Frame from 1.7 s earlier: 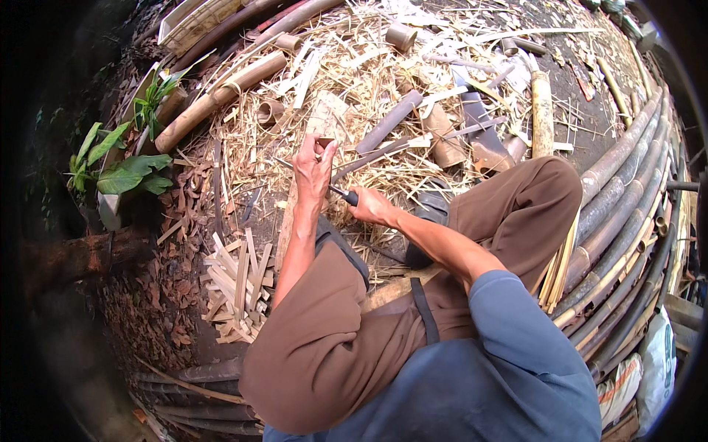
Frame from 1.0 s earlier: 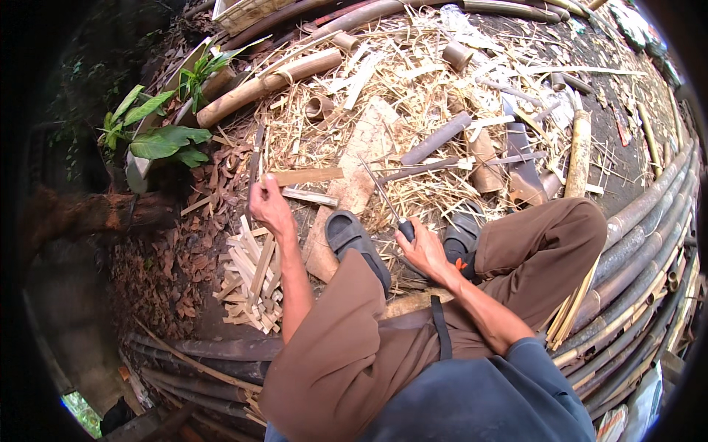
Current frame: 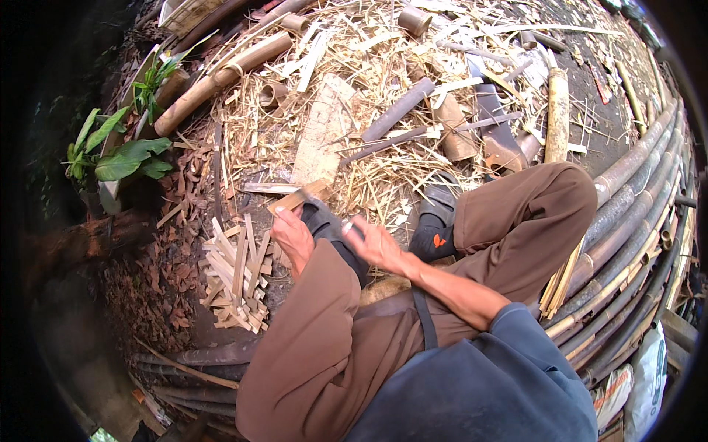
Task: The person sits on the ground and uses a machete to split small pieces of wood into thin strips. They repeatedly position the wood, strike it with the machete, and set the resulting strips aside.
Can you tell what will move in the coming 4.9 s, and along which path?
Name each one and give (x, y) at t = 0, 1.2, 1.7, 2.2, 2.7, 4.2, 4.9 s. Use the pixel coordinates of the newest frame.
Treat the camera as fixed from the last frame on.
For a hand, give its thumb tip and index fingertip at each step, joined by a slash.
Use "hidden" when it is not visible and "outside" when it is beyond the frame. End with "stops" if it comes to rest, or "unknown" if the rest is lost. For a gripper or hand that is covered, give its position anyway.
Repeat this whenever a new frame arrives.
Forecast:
black-handled machete: (330, 214) (352, 209) (357, 201) (346, 208) (352, 194) (344, 175) (321, 168)
thin bamboo strip: (298, 197) (298, 199) (215, 248) (237, 259) stops
flat bamboo strip: (271, 188) (271, 188) (271, 188) (262, 200) (260, 189) (280, 186) (308, 180)
left hand: (277, 214)/(283, 209) (276, 215)/(283, 204) (194, 271)/(200, 266) (256, 190)/(262, 196) (259, 180)/(257, 172) (283, 179)/(281, 165) (303, 169)/(325, 174)
right hand: (346, 237)/(351, 230) (371, 234)/(378, 231) (375, 224)/(381, 224) (366, 231)/(374, 234) (369, 218)/(379, 219) (361, 207)/(369, 211) (338, 183)/(345, 204)

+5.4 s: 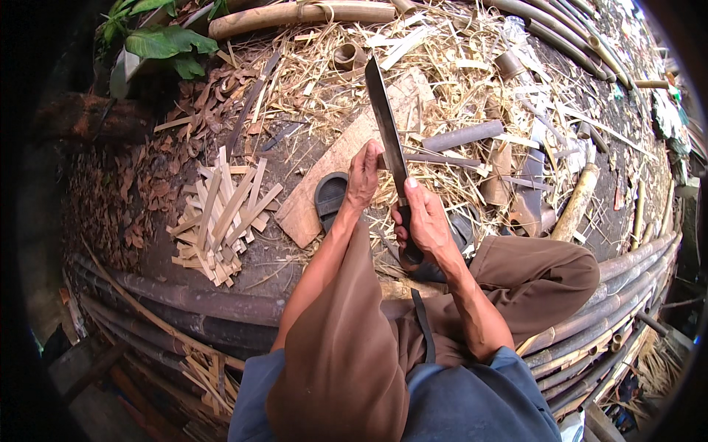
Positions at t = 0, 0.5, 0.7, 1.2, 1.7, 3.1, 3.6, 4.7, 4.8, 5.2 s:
black-handled machete: (394, 155) (389, 146) (381, 135) (382, 123) (368, 129) (379, 163) (358, 160) (427, 157) (427, 169) (427, 169)
flat bamboo strip: (379, 161) (381, 160) (378, 158) (382, 152) (368, 151) (392, 147) (370, 153) (372, 115) (376, 124) (370, 163)
left hand: (369, 144)/(379, 160) (371, 144)/(384, 157) (365, 142)/(383, 156) (372, 137)/(389, 147) (312, 162)/(316, 155) (298, 207)/(301, 207) (304, 164)/(308, 163) (370, 133)/(368, 132) (373, 147)/(372, 144) (353, 140)/(352, 127)
right hand: (408, 178)/(400, 204) (404, 181)/(389, 169) (395, 183)/(390, 161) (401, 181)/(396, 156) (389, 168)/(393, 143) (377, 185)/(382, 184) (365, 190)/(369, 192) (416, 184)/(430, 171) (394, 175)/(390, 179) (392, 197)/(393, 218)

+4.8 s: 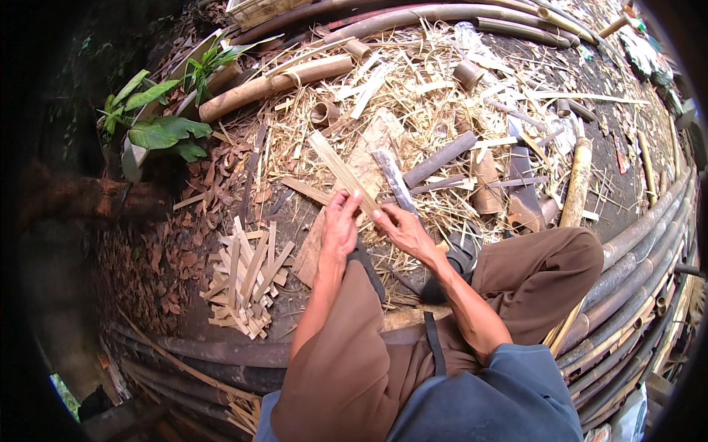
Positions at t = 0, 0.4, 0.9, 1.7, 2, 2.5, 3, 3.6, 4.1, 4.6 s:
black-handled machete: (403, 196) (403, 196) (403, 196) (350, 235) (346, 235) (376, 224) (390, 225) (367, 225) (382, 222) (356, 236)
flat bamboo strip: (345, 176) (347, 209) (336, 212) (330, 211) (330, 207) (327, 204) (323, 191) (303, 213) (316, 195) (310, 197)
left hand: (356, 193)/(356, 191) (334, 192)/(333, 181) (309, 192)/(309, 185) (296, 213)/(311, 218) (296, 211)/(311, 213) (308, 200)/(313, 200) (327, 203)/(327, 200) (276, 219)/(291, 220) (284, 192)/(291, 195) (293, 190)/(302, 197)
right hand: (379, 213)/(380, 218) (383, 233)/(391, 251) (383, 230)/(387, 229) (369, 254)/(371, 260) (372, 251)/(374, 257) (389, 241)/(389, 248) (388, 241)/(391, 243) (372, 248)/(380, 243) (378, 247)/(389, 234) (359, 251)/(360, 246)

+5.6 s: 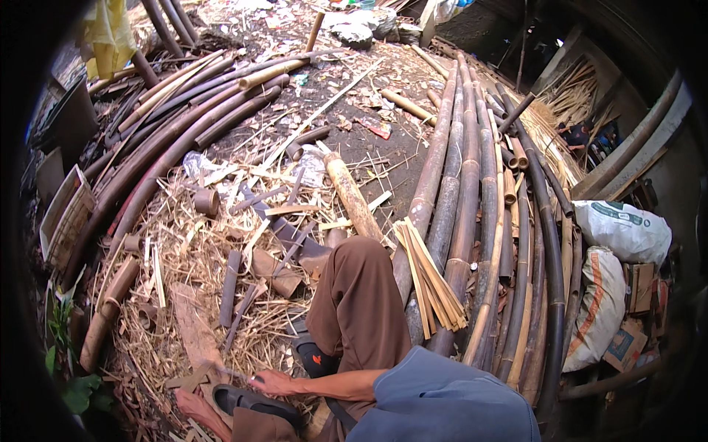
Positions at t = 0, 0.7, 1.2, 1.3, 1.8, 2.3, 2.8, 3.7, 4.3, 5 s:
black-handled machete: (238, 375) (231, 363) (253, 360) (253, 360) (253, 360) (253, 360) (232, 365) (253, 359) (207, 359) (197, 364)
flat bamboo strip: (195, 382) (191, 390) (210, 387) (208, 388) (207, 401) (224, 401) (200, 428) outside stops
flat bamboo strip: (179, 382) (179, 382) (179, 382) (179, 382) (179, 382) (179, 382) (179, 382) (191, 380) (187, 384) (194, 375)
left hand: (173, 388)/(183, 386) (176, 404)/(179, 398) (190, 401)/(198, 398) (191, 395)/(203, 398) (172, 406)/(173, 394) (177, 396)/(167, 387) (178, 419)/(178, 408) (190, 377)/(190, 381) (187, 376)/(178, 372) (192, 370)/(208, 366)
right hand: (246, 383)/(255, 382) (258, 365)/(260, 358) (237, 388)/(241, 387) (237, 384)/(245, 384) (234, 389)/(244, 390) (242, 397)/(260, 403) (250, 372)/(253, 372) (288, 369)/(274, 354) (245, 382)/(229, 357) (212, 364)/(225, 376)

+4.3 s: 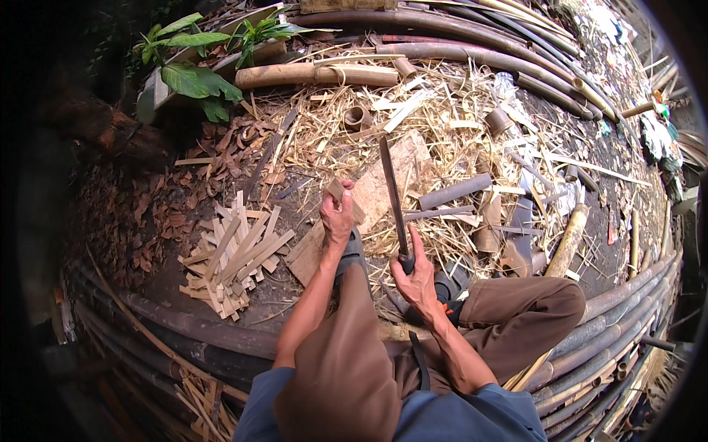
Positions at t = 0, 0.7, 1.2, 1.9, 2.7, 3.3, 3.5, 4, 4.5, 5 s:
black-handled machete: (398, 212) (399, 209) (396, 210) (390, 197) (394, 187) (372, 195) (383, 201) (401, 208) (400, 218) (381, 222)
flat bamboo strip: (345, 200) (377, 208) (383, 213) (382, 205) (379, 200) (381, 212) (392, 213) (391, 220) (395, 224) (389, 222)
left hand: (345, 193)/(340, 180) (372, 201)/(381, 213) (381, 203)/(391, 213) (380, 197)/(391, 205) (357, 201)/(359, 185) (378, 206)/(376, 220) (396, 213)/(386, 226) (415, 240)/(406, 238) (408, 258)/(410, 245) (397, 261)/(392, 250)
right hand: (394, 260)/(409, 232) (409, 225)/(398, 241) (408, 227)/(399, 250) (398, 227)/(392, 209) (402, 217)/(400, 201) (389, 234)/(393, 217) (388, 245)/(397, 224) (399, 252)/(405, 249) (403, 250)/(408, 255) (387, 247)/(390, 245)

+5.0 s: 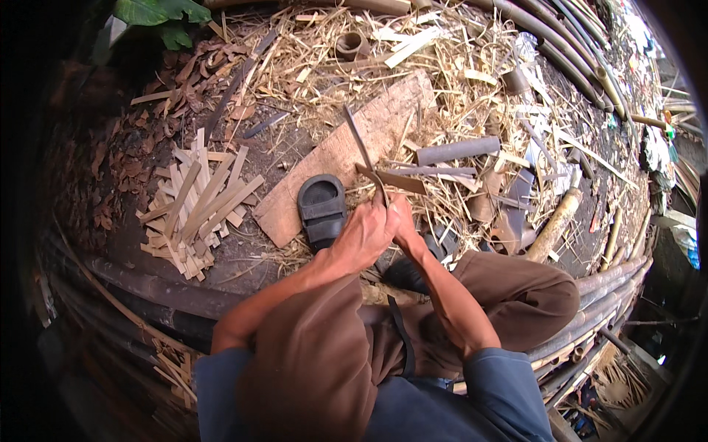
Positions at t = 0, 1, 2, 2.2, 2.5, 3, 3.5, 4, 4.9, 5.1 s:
black-handled machete: (371, 171) (358, 184) (339, 188) (343, 185) (341, 194) (372, 182) (391, 216) stops
flat bamboo strip: (384, 178) (335, 173) (323, 169) (328, 167) (328, 168) (312, 166) (328, 203) (281, 191) hidden hidden
pale bamboo strip: hidden (416, 157) (416, 157) (416, 157) (416, 157) (416, 157) (416, 157) (416, 157) (376, 148) (308, 146)
left hand: (391, 229)/(387, 215) (304, 178)/(316, 187) (298, 161)/(302, 183) (298, 162)/(303, 184) (308, 163)/(313, 185) (261, 149)/(279, 148) (287, 145)/(306, 168) (207, 138)/(234, 152) (317, 145)/(336, 146) (261, 147)/(275, 142)
right hand: (374, 200)/(377, 196) (364, 224)/(368, 228) (351, 223)/(358, 226) (354, 219)/(359, 224) (359, 221)/(366, 228) (372, 200)/(388, 176) (343, 216)/(338, 227) (362, 181)/(362, 176) (376, 159)/(386, 152) (346, 198)/(352, 174)

